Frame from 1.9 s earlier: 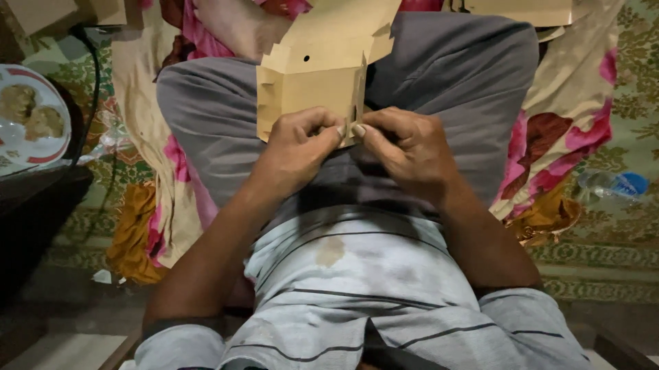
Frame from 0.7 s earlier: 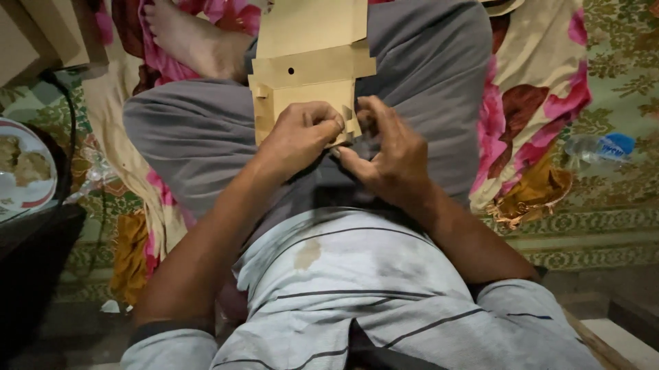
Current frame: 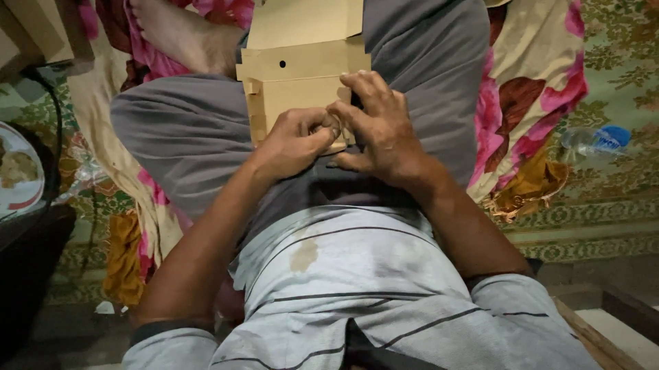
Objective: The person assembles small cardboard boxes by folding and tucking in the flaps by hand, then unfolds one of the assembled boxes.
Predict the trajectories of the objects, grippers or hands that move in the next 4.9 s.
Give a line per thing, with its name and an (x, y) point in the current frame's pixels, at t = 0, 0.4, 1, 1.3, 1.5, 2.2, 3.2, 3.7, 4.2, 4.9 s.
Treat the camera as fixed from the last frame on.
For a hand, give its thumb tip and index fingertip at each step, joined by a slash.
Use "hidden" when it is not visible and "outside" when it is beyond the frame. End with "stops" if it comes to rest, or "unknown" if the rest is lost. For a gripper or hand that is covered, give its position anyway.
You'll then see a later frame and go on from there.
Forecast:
right hand: (329, 157)/(328, 107) (332, 152)/(340, 113) (354, 136)/(350, 133) (355, 134)/(353, 132) (353, 132)/(352, 132) (356, 131)/(350, 133) (354, 128)/(349, 126) (358, 125)/(353, 126) (349, 141)/(352, 125) (345, 161)/(340, 114)

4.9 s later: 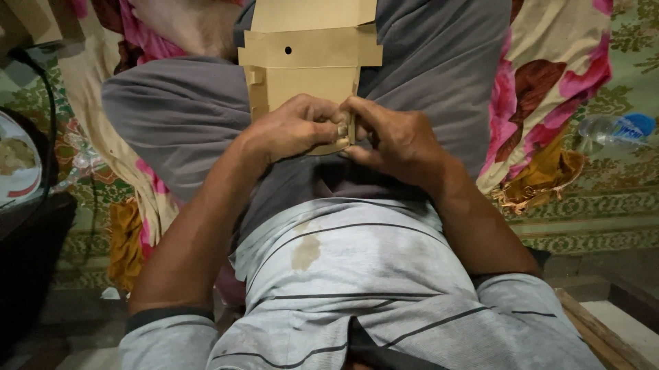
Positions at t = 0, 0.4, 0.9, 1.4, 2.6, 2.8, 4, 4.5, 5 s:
left hand: (338, 135)/(343, 133) (336, 134)/(341, 137) (340, 133)/(341, 135) (343, 132)/(347, 120) (342, 130)/(347, 122) (341, 131)/(348, 123) (358, 130)/(345, 133) (341, 127)/(337, 136) (308, 158)/(300, 170)
right hand: (348, 151)/(343, 101) (351, 150)/(350, 87) (350, 147)/(350, 83) (351, 147)/(352, 83) (358, 134)/(356, 129) (359, 132)/(355, 125) (368, 125)/(355, 113) (365, 123)/(357, 114) (371, 110)/(363, 102)

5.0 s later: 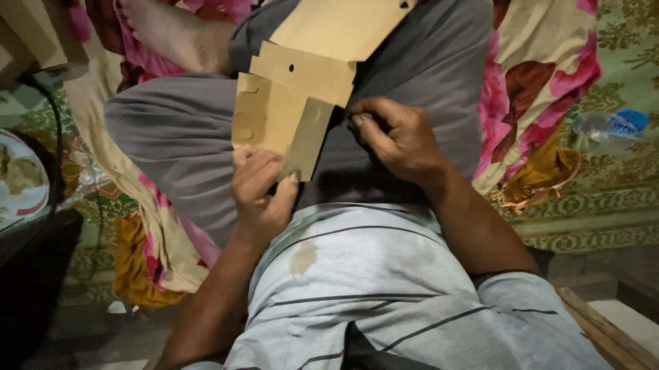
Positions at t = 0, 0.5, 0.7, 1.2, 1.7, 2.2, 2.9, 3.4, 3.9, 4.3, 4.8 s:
brown cardboard box with round hole: (307, 78) (322, 96) (327, 97) (323, 96) (310, 94) (307, 102) (288, 96) (285, 83) (251, 95) (255, 108) (240, 114)
left hand: (300, 169)/(293, 181) (303, 188)/(303, 188) (297, 187)/(300, 191) (314, 181)/(307, 161) (310, 177)/(312, 176) (309, 178)/(306, 156) (294, 147)/(300, 149) (294, 133)/(299, 130) (300, 146)/(297, 140) (306, 161)/(311, 155) (230, 149)/(262, 137)
right hand: (359, 119)/(352, 112) (375, 113)/(382, 90) (370, 132)/(358, 97) (365, 123)/(357, 123) (349, 125)/(344, 123) (333, 151)/(310, 148) (349, 146)/(350, 117) (311, 164)/(319, 117) (306, 165)/(303, 126) (279, 150)/(263, 114) (274, 148)/(258, 124)

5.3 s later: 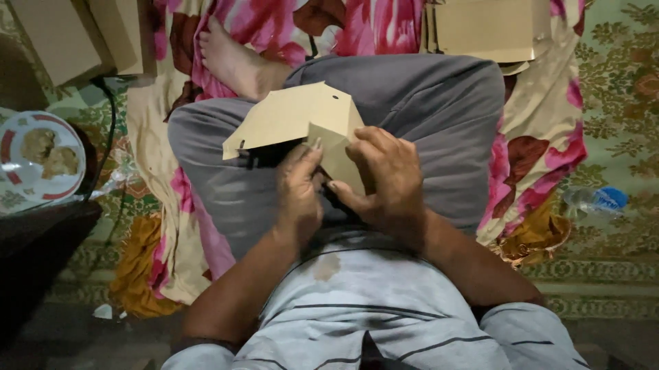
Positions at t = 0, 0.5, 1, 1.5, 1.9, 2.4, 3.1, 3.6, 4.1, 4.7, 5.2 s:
brown cardboard box with round hole: (311, 123) (326, 124) (323, 131) (327, 128) (325, 126) (313, 119) (307, 122) (314, 121) (312, 123) (326, 107) (328, 110)
left hand: (317, 144)/(329, 151) (342, 144)/(351, 164) (339, 140)/(342, 153) (354, 132)/(355, 151) (343, 129)/(344, 146) (337, 124)/(341, 138) (334, 129)/(336, 138) (341, 142)/(348, 142) (332, 136)/(338, 150) (300, 119)/(315, 124) (320, 136)/(326, 132)
right hand: (328, 182)/(348, 144) (363, 163)/(372, 151) (383, 154)/(382, 148) (378, 150)/(382, 145) (365, 158)/(381, 142) (357, 159)/(378, 142) (363, 144)/(364, 141) (376, 139)/(375, 135) (376, 146)/(374, 143) (357, 168)/(356, 163) (357, 168)/(356, 165)

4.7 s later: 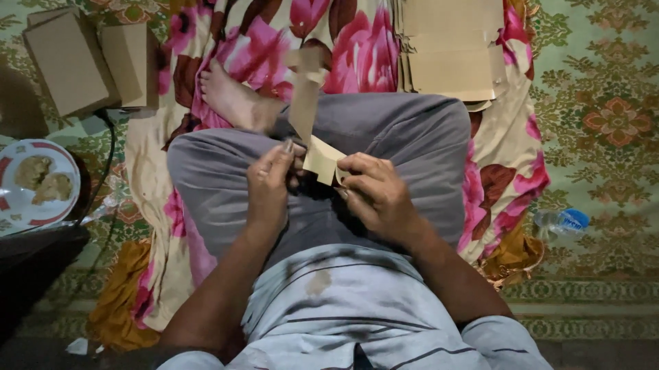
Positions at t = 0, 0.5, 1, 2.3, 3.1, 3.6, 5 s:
brown cardboard box with round hole: (312, 138) (314, 141) (312, 137) (316, 153) (319, 152) (304, 155) (301, 165)
left hand: (290, 148)/(303, 153) (307, 163)/(312, 160) (329, 166)/(332, 167) (334, 180)/(335, 185) (337, 180)/(340, 187) (338, 184)/(340, 185) (345, 176)/(339, 185)
right hand: (340, 192)/(339, 187) (340, 192)/(339, 189) (354, 169)/(353, 166) (351, 170)/(350, 167) (350, 173)/(349, 170) (346, 167)/(348, 166) (352, 171)/(350, 168)

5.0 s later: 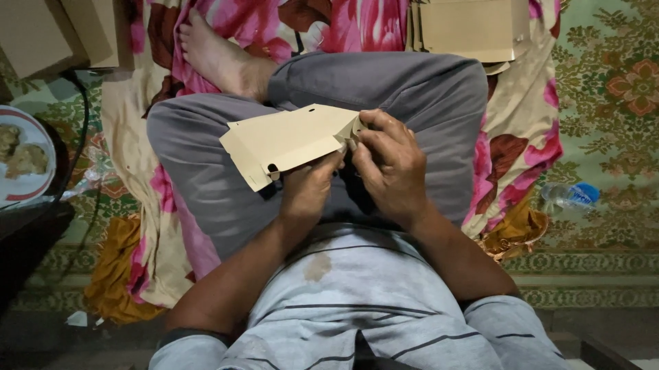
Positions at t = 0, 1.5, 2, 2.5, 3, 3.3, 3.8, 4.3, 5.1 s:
left hand: (348, 148)/(341, 158) (341, 148)/(342, 161) (339, 150)/(341, 167) (325, 144)/(338, 158) (310, 162)/(329, 153) (323, 143)/(336, 150) (331, 152)/(343, 141) (334, 148)/(342, 134) (337, 141)/(347, 128)
right hand: (356, 143)/(354, 139) (352, 144)/(360, 129) (351, 146)/(363, 123) (346, 149)/(360, 119) (335, 158)/(356, 132) (343, 156)/(357, 130) (344, 157)/(361, 129) (345, 158)/(361, 128) (351, 156)/(366, 126)

